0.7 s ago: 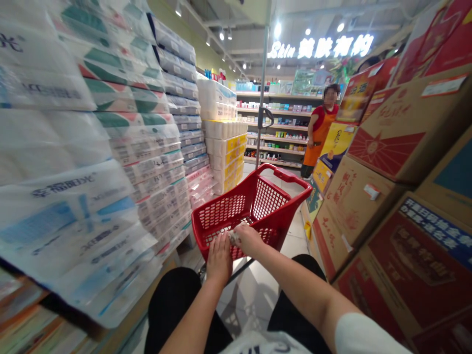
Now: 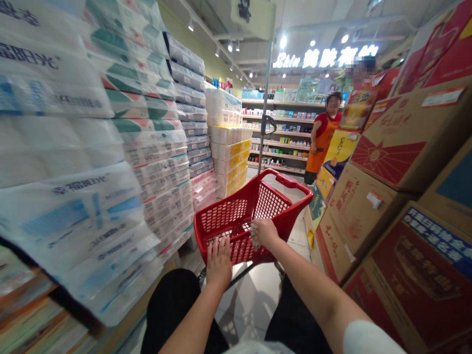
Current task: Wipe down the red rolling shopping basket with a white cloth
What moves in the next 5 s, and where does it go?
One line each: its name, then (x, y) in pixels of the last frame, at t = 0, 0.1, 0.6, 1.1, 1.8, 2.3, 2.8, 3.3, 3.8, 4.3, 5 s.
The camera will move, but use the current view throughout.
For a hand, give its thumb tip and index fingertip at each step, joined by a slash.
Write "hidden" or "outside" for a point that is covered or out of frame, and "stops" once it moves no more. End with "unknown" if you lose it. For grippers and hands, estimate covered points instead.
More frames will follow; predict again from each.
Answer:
red rolling shopping basket: (251, 220) (252, 219) (249, 218) (247, 216) stops
white cloth: (254, 234) (259, 229) (264, 223) (271, 214) (277, 220) (273, 223) (268, 231) (271, 229) (270, 238) (271, 248) (270, 251)
left hand: (227, 255)/(228, 237) (226, 255)/(227, 237) (221, 248)/(223, 231) (213, 241)/(215, 224) (256, 233)/(259, 214) (250, 239)/(253, 220) (249, 240)/(258, 220) (253, 238)/(260, 218) stops
right hand: (255, 230)/(252, 228) (259, 226)/(256, 227) (265, 218)/(264, 220) (271, 212)/(271, 213) (280, 214)/(275, 215) (275, 224)/(267, 220) (275, 241)/(264, 237) (274, 239)/(269, 235) (272, 244)/(267, 239) (272, 250)/(265, 247) (273, 244)/(274, 239)

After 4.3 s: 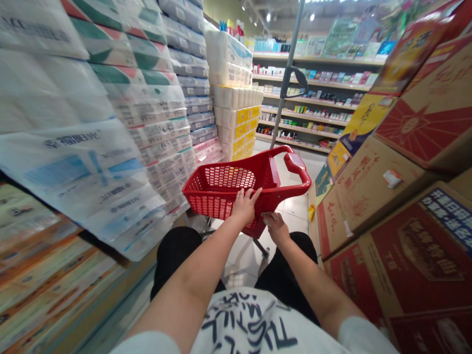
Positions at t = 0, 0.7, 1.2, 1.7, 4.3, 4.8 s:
white cloth: (267, 217) (267, 220) (257, 226) (269, 211) (258, 230) (259, 230)
right hand: (268, 220)/(262, 216) (270, 214)/(272, 210) (262, 216)/(260, 217) (273, 206)/(274, 205) (263, 224)/(267, 220) unknown

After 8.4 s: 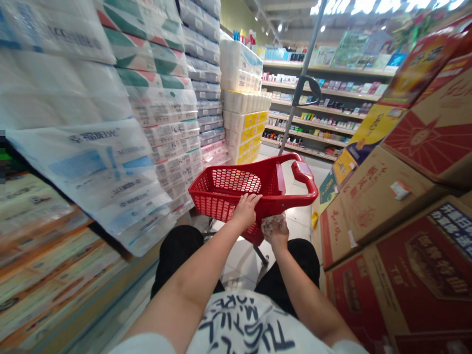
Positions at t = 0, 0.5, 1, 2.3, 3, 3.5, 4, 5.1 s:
red rolling shopping basket: (249, 195) (248, 196) (248, 194) (248, 203) (254, 198) (254, 202) (255, 195) (262, 188)
white cloth: hidden (260, 239) hidden (267, 211) (282, 235) (274, 234) (245, 226) (253, 217)
left hand: (252, 212)/(261, 197) (252, 213)/(261, 197) (251, 212)/(260, 197) (248, 220)/(254, 207) (241, 215)/(250, 206) (240, 216)/(247, 206) (238, 206)/(244, 196) (248, 198)/(254, 189)

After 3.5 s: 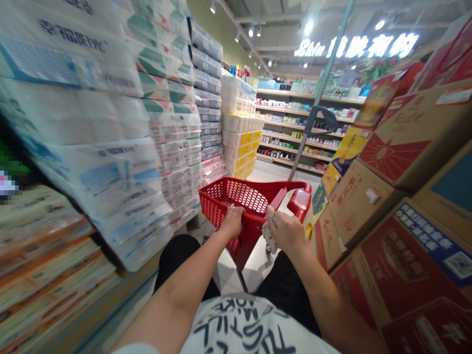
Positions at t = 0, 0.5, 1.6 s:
red rolling shopping basket: (251, 207) (252, 200) (258, 193)
white cloth: (269, 232) (245, 225) (251, 219)
left hand: (239, 221)/(245, 212) (237, 210)/(243, 201) (247, 201)/(251, 194)
right hand: (269, 215)/(274, 220) (246, 217)/(243, 213) (247, 202)/(250, 206)

